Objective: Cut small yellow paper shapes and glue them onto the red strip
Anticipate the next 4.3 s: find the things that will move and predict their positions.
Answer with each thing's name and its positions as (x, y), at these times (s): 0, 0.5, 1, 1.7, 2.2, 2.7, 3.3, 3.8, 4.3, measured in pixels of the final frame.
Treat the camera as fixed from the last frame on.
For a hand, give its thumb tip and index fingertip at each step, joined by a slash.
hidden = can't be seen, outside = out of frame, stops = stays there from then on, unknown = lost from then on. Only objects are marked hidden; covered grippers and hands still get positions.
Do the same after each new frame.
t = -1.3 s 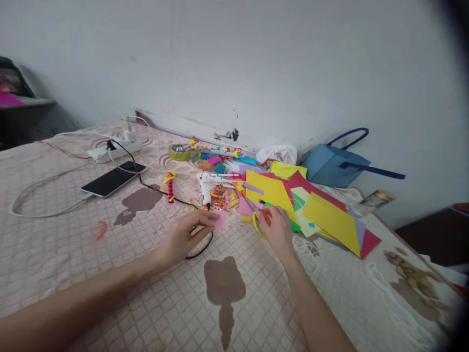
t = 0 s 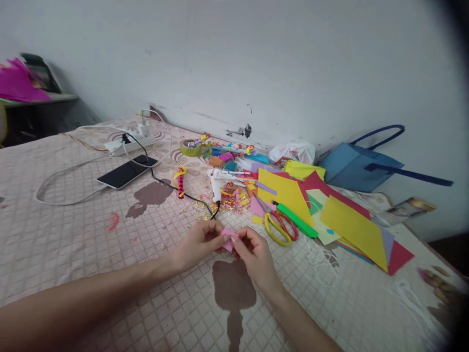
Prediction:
left hand: (232, 238)/(227, 243) (231, 236)/(225, 242) (232, 236)/(226, 242) (231, 236)/(225, 242) (233, 239)/(226, 245) (233, 239)/(226, 245) (234, 246)/(229, 253) (231, 232)/(227, 247) (231, 232)/(231, 250)
right hand: (233, 237)/(233, 245) (242, 230)/(235, 245) (237, 234)/(234, 244) (242, 229)/(233, 242) (233, 236)/(235, 246) (234, 237)/(235, 246) (238, 234)/(239, 244) (239, 232)/(239, 243) (243, 229)/(243, 239)

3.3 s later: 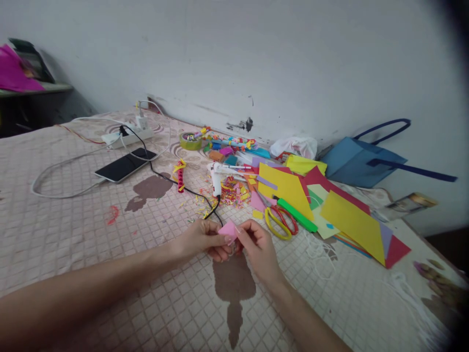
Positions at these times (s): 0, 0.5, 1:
left hand: (234, 240)/(230, 246) (232, 226)/(228, 241) (232, 226)/(231, 243)

